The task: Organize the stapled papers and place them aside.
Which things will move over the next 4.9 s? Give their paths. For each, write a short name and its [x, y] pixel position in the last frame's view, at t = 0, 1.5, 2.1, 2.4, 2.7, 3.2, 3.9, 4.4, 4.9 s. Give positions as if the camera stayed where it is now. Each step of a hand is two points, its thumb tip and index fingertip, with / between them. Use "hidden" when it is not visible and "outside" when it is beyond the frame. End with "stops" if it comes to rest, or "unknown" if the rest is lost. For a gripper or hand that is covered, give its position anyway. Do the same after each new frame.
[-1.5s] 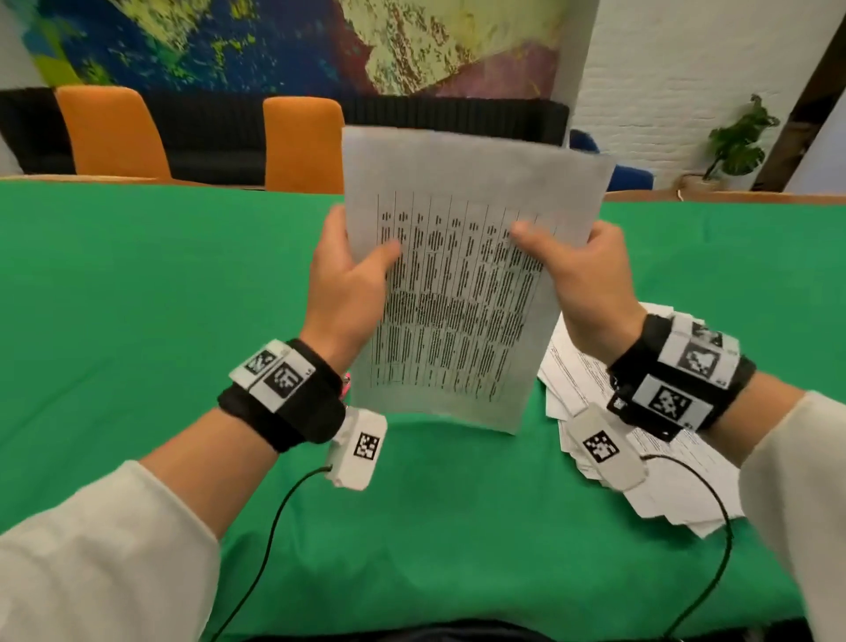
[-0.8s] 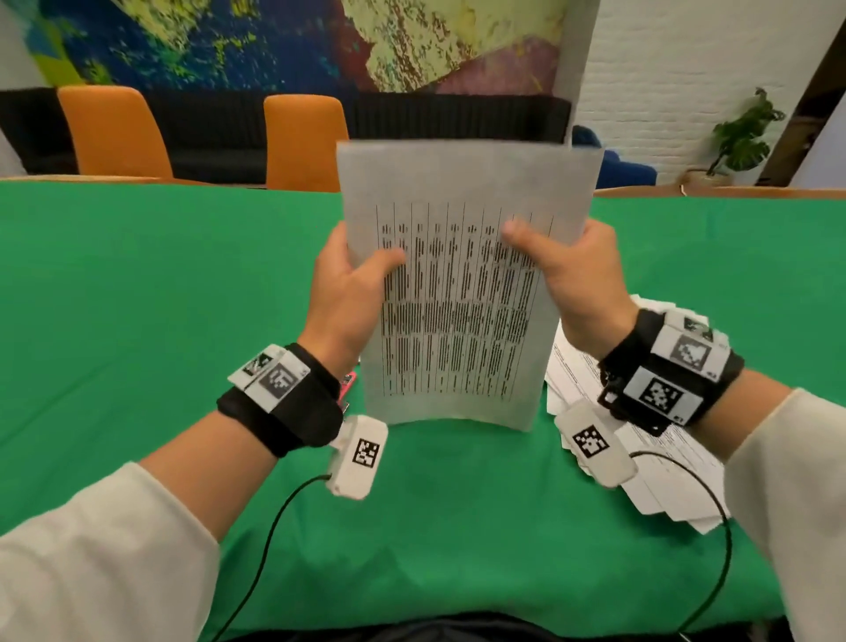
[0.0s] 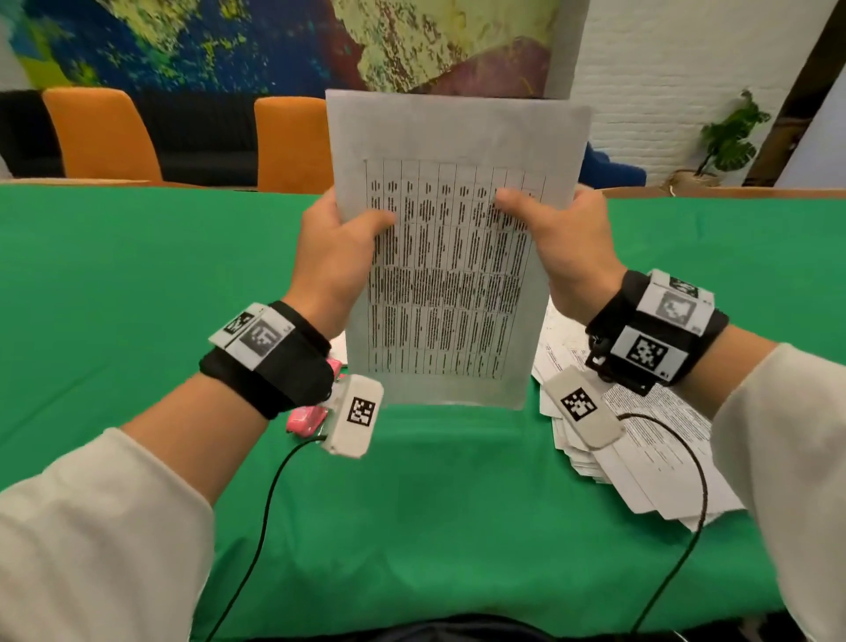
printed paper packet: [451, 252] [456, 416] [459, 437] [459, 436] [460, 439] [458, 438] [462, 440] [463, 429] [463, 288]
pink stapler: [311, 414] [311, 414] [317, 391] [307, 292] [335, 274] [376, 288] [378, 302] [306, 388] [305, 419]
left hand: [384, 218]/[392, 197] [363, 333]/[364, 355] [324, 404]/[302, 397] [318, 290]/[311, 261] [362, 255]/[343, 245] [395, 249]/[382, 263] [404, 275]/[389, 289] [354, 365]/[346, 370] [373, 283]/[400, 311]
right hand: [503, 196]/[505, 185] [488, 374]/[478, 369] [486, 402]/[478, 397] [487, 404]/[476, 396] [487, 406]/[476, 398] [489, 406]/[476, 395] [491, 406]/[478, 397] [493, 397]/[483, 388] [505, 274]/[490, 262]

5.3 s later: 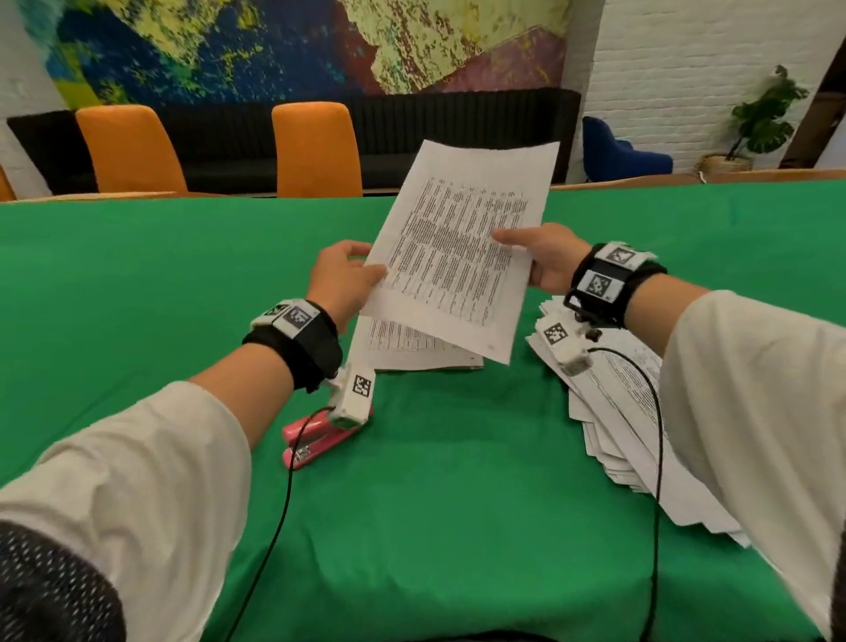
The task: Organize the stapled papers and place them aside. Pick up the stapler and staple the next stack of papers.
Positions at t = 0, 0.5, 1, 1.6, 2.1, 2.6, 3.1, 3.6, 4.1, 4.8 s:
printed paper packet: [459, 248] [421, 315] [415, 317] stops
pink stapler: [319, 436] [319, 436] [319, 436] [319, 436] [319, 436] [392, 399] [456, 389] [459, 376] [489, 387] [515, 410]
printed paper packet: hidden hidden hidden hidden [658, 399] [651, 442] [644, 491] [637, 489] [610, 497] [610, 497]
left hand: [382, 271]/[377, 254] [367, 320]/[368, 313] [375, 344]/[359, 329] [359, 346]/[362, 344] [378, 385]/[349, 385] [428, 421]/[437, 403] [460, 392]/[436, 362] [448, 395]/[437, 375] [485, 409]/[480, 384] [500, 423]/[498, 407]
right hand: [493, 239]/[494, 233] [476, 345]/[477, 333] [458, 364]/[465, 332] [466, 372]/[468, 347] [499, 353]/[503, 330] [550, 405]/[563, 363] [551, 462]/[531, 409] [541, 484]/[494, 424] [515, 471]/[505, 390] [542, 476]/[512, 383]

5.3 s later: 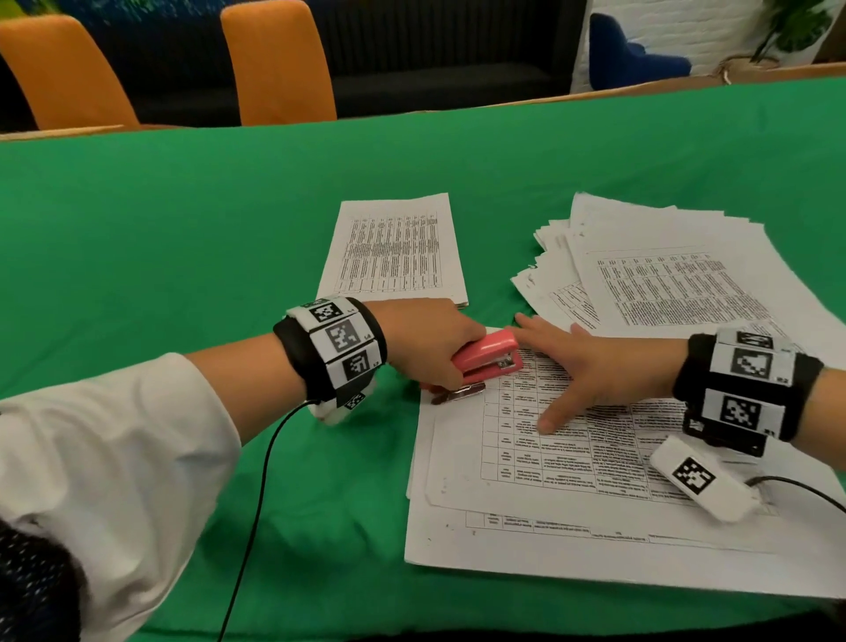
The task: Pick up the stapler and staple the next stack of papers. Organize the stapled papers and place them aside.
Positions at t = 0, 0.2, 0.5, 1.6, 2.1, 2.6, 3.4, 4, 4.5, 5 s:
pink stapler: [480, 363] [466, 366] [449, 371] [426, 281] [370, 372] hidden hidden [391, 381] [310, 383] [204, 426]
printed paper packet: [615, 457] [615, 457] [615, 457] [615, 457] [615, 457] [615, 457] [615, 457] [615, 457] [615, 457] [577, 408]
left hand: [466, 371]/[467, 354] [450, 376]/[448, 357] [435, 382]/[429, 363] [454, 285]/[409, 300] [385, 389]/[351, 372] [496, 436]/[507, 400] [517, 449]/[505, 416] [437, 368]/[448, 336] [325, 397]/[335, 331] [365, 360]/[346, 336]
right hand: [534, 431]/[496, 330] [536, 428]/[505, 327] [535, 429]/[505, 327] [467, 335]/[446, 347] outside outside [783, 623]/[768, 612] outside [523, 334]/[521, 304] [527, 316]/[526, 313]

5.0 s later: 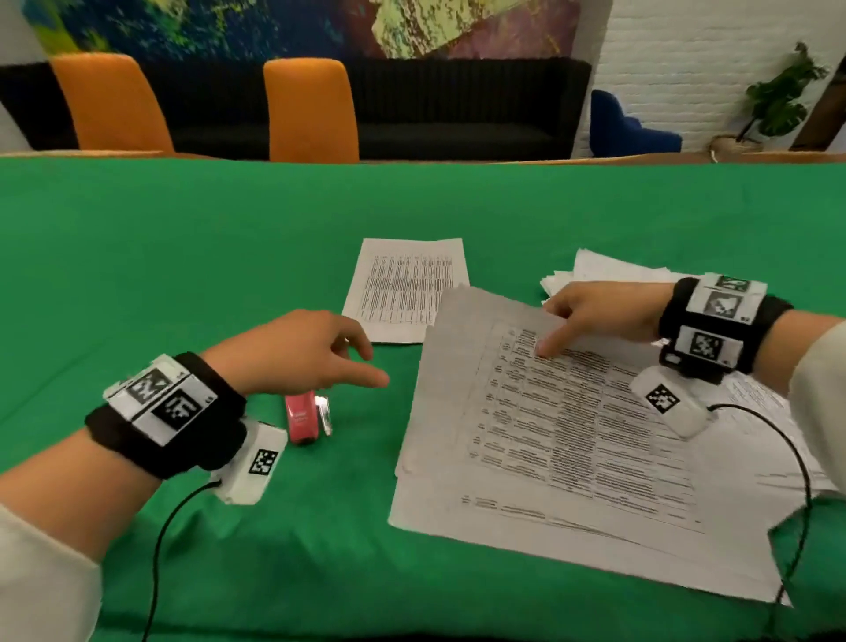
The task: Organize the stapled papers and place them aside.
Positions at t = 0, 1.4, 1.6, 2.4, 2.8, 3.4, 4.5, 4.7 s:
printed paper packet: [582, 437] [495, 244] [512, 249] [502, 158] [483, 179] [484, 239] [485, 238] [483, 270]
left hand: [394, 381]/[373, 360] [369, 163]/[381, 204] [350, 165]/[395, 181] [380, 77]/[390, 80] [363, 56]/[383, 52] [396, 155]/[405, 143] [413, 217]/[412, 205] [414, 255]/[419, 245]
right hand: [537, 354]/[535, 351] [564, 194]/[551, 181] [576, 193]/[566, 183] [564, 117]/[564, 104] [549, 95]/[543, 84] [536, 163]/[531, 149] [531, 223]/[524, 207] [526, 256]/[518, 239]

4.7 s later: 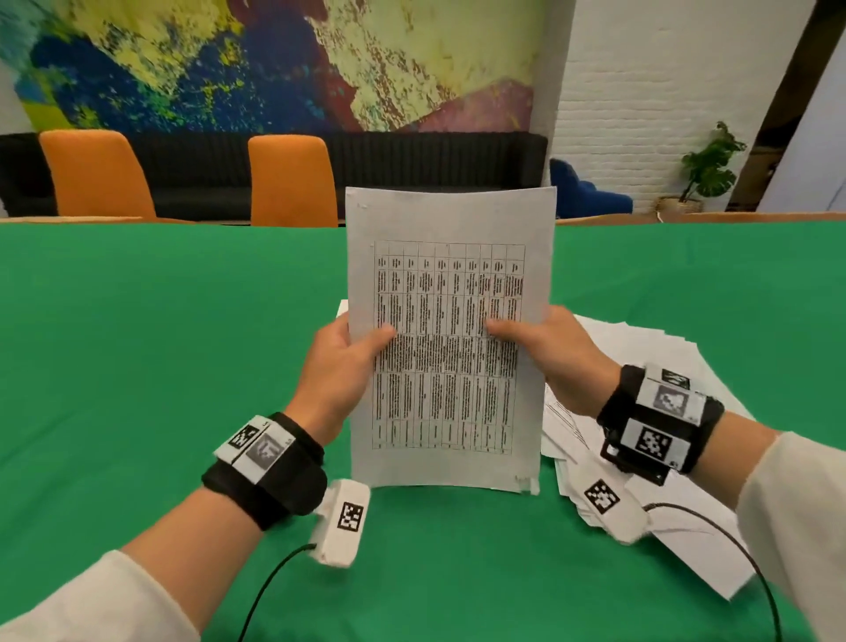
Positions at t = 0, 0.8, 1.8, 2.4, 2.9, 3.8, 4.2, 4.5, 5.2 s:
pink stapler: [278, 489] [278, 489] [278, 489] [320, 487] [334, 309] [353, 301] [358, 320] [360, 320] [349, 312]
printed paper packet: [448, 340] [452, 278] [464, 434] [461, 441] stops
left hand: [386, 324]/[391, 312] [381, 274]/[386, 253] [305, 438]/[243, 445] [316, 497]/[304, 463] [338, 285]/[329, 255] [364, 261]/[358, 288] [365, 283]/[363, 311] [369, 281]/[367, 310] [363, 275]/[360, 304]
right hand: [490, 322]/[483, 305] [500, 281]/[495, 269] [500, 435]/[488, 431] stops

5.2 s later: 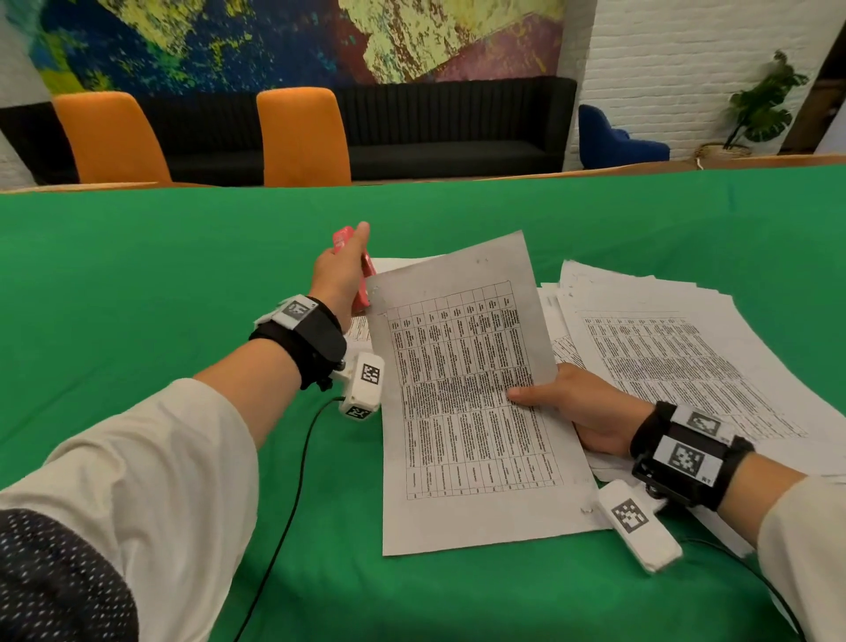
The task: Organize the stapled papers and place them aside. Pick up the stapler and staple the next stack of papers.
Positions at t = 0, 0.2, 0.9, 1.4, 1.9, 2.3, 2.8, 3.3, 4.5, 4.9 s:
pink stapler: [356, 266] [318, 308] [312, 428] [312, 428] [312, 428] [312, 428] [312, 428] [316, 430] hidden [389, 431]
printed paper packet: [471, 397] [475, 396] [449, 228] [396, 297] stops
printed paper packet: hidden hidden hidden hidden hidden hidden hidden [678, 391] [670, 439] [733, 375]
left hand: [368, 226]/[367, 257] [348, 279]/[337, 293] [376, 289]/[386, 273] [343, 318]/[339, 311] [337, 361]/[338, 318] [331, 366]/[351, 320] [337, 369]/[354, 321] [346, 429]/[337, 407] [495, 412]/[471, 385] [512, 387]/[504, 377]
right hand: [512, 395]/[497, 386] [513, 392]/[499, 384] [488, 237]/[473, 227] [454, 322]/[459, 315] [433, 357]/[432, 318] [446, 361]/[440, 335] [443, 362]/[441, 334] [557, 343]/[586, 322] [656, 373]/[648, 333] [769, 337]/[744, 307]

